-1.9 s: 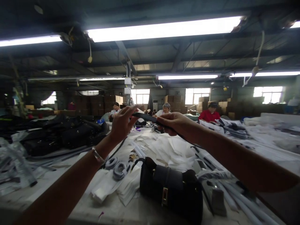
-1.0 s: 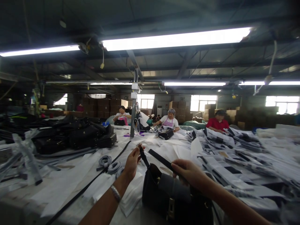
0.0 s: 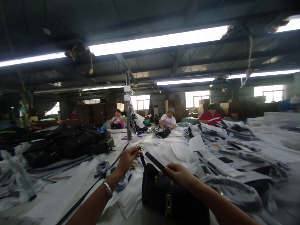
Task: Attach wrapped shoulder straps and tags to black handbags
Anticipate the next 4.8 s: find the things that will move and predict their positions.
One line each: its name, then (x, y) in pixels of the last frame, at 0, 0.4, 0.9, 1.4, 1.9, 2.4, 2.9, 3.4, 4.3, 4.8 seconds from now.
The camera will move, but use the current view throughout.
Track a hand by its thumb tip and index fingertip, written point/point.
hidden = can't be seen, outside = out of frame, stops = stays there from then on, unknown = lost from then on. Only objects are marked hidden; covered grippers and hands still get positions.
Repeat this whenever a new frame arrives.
black handbag with gold clasp: (172, 198) (171, 194) (170, 194) (176, 199) (177, 203) (179, 204) (176, 202) (174, 202) (169, 213) (173, 211)
black shoulder strap partly wrapped in plastic: (169, 173) (166, 171) (165, 174) (169, 170) (172, 170) (170, 170) (174, 172) (160, 158) (173, 147) (187, 160)
left hand: (142, 153)/(142, 147) (145, 153)/(145, 148) (148, 154)/(149, 149) (157, 166)/(161, 157) (160, 188)/(165, 169) (158, 161)/(158, 158) (152, 157)/(152, 152) (159, 162)/(159, 162) (167, 167)/(168, 161) (168, 169)/(169, 162)
right hand: (162, 167)/(164, 174) (159, 165)/(161, 172) (160, 168)/(163, 175) (162, 160)/(160, 165) (165, 162)/(166, 167) (163, 160)/(162, 164) (168, 165)/(170, 171) (155, 155)/(155, 149) (171, 138)/(167, 139) (171, 162)/(168, 158)

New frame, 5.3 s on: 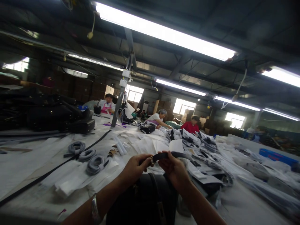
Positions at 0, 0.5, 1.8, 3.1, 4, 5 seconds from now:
black shoulder strap partly wrapped in plastic: (169, 155) (168, 156) (163, 151) (175, 136) (168, 161) (148, 162)
left hand: (154, 159)/(156, 156) (155, 160)/(156, 159) (153, 160)/(153, 157) (152, 160)/(152, 157) (141, 168)/(140, 160) (136, 164)/(138, 157)
right hand: (168, 150)/(164, 152) (168, 151)/(166, 153) (158, 151)/(155, 149) (162, 145)/(159, 140) (184, 136)/(178, 141) (139, 169)/(138, 158)

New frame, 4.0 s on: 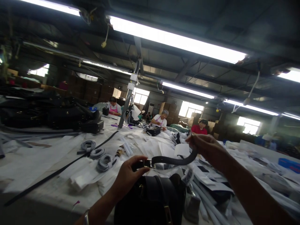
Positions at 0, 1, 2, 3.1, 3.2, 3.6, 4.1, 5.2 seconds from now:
black handbag with gold clasp: (152, 200) (152, 201) (153, 199) (157, 201) (157, 201) (154, 204) (154, 204) (140, 206)
black shoulder strap partly wrapped in plastic: (176, 161) (155, 162) (143, 165) (172, 162) (170, 162) (169, 167) (169, 167) (147, 170)
left hand: (149, 168)/(147, 160) (144, 163)/(146, 157) (87, 190)/(91, 183) (143, 172)/(144, 177) (140, 176)/(143, 178) (126, 194)/(129, 189) (129, 192)/(131, 188) (129, 162)/(132, 162)
right hand: (192, 138)/(186, 143) (147, 168)/(146, 158) (152, 167)/(149, 161) (143, 192)/(146, 184) (138, 194)/(142, 186) (133, 200)/(135, 190) (133, 198)/(136, 192) (138, 173)/(137, 169)

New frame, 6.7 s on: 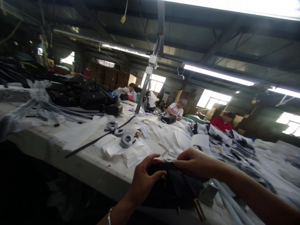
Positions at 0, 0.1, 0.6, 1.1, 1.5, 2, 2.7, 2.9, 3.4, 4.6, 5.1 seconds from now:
black handbag with gold clasp: (174, 187) (174, 189) (172, 190) (170, 188) (170, 190) (170, 191) (169, 192) (169, 193) (171, 188) (183, 190) (195, 185)
black shoulder strap partly wrapped in plastic: (172, 166) (168, 168) (166, 170) (162, 168) (163, 172) (163, 170) (162, 170) (163, 172) (164, 168) (201, 149) (205, 148)
left hand: (166, 172)/(160, 156) (166, 174)/(161, 157) (168, 178)/(164, 160) (167, 176)/(162, 159) (168, 180)/(163, 163) (165, 179)/(163, 164) (159, 173)/(156, 162) (159, 168)/(158, 162) (117, 164)/(113, 156) (183, 158)/(182, 152) (194, 155)/(187, 158)
right hand: (173, 163)/(182, 175) (170, 162)/(181, 175) (169, 166)/(180, 175) (164, 164)/(176, 173) (164, 168)/(178, 178) (165, 170)/(173, 178) (160, 179)/(160, 166) (161, 180)/(160, 172) (164, 175)/(162, 168) (190, 156)/(180, 157) (206, 141)/(199, 144)

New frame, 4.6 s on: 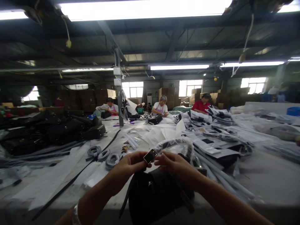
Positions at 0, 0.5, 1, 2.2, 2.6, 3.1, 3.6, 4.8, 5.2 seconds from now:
black handbag with gold clasp: (159, 195) (167, 184) (163, 188) (158, 186) (156, 186) (155, 186) (153, 190) (152, 188) (155, 191)
black shoulder strap partly wrapped in plastic: (169, 144) (170, 141) (168, 150) (165, 142) (163, 141) (163, 143) (161, 146) (161, 147) (166, 147)
left hand: (151, 162)/(154, 154) (161, 153)/(158, 158) (133, 168)/(137, 162) (131, 184)/(132, 180) (130, 186)/(131, 179) (132, 181)/(132, 177) (134, 183)/(135, 178) (135, 183)/(135, 181) (138, 186)/(136, 185)
right hand: (161, 155)/(155, 159) (168, 135)/(166, 139) (146, 187)/(145, 178) (141, 185)/(136, 179) (142, 183)/(139, 177) (141, 182)/(137, 182) (137, 177)/(137, 180) (140, 182)/(138, 177) (141, 185)/(139, 178)

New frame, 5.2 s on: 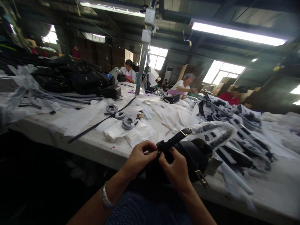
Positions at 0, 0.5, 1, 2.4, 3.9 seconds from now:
black handbag with gold clasp: (178, 162) (183, 164) (199, 157) (209, 151) (197, 152)
black shoulder strap partly wrapped in plastic: (204, 129) (205, 129) (215, 126) (213, 130) (196, 124)
left hand: (161, 152)/(158, 150) (167, 135)/(167, 130) (202, 130)/(194, 125) (172, 132)/(175, 132) unknown
right hand: (162, 152)/(160, 146) (196, 137)/(187, 135) (220, 117)/(203, 116) (178, 132)/(173, 122) (231, 121)/(214, 117)

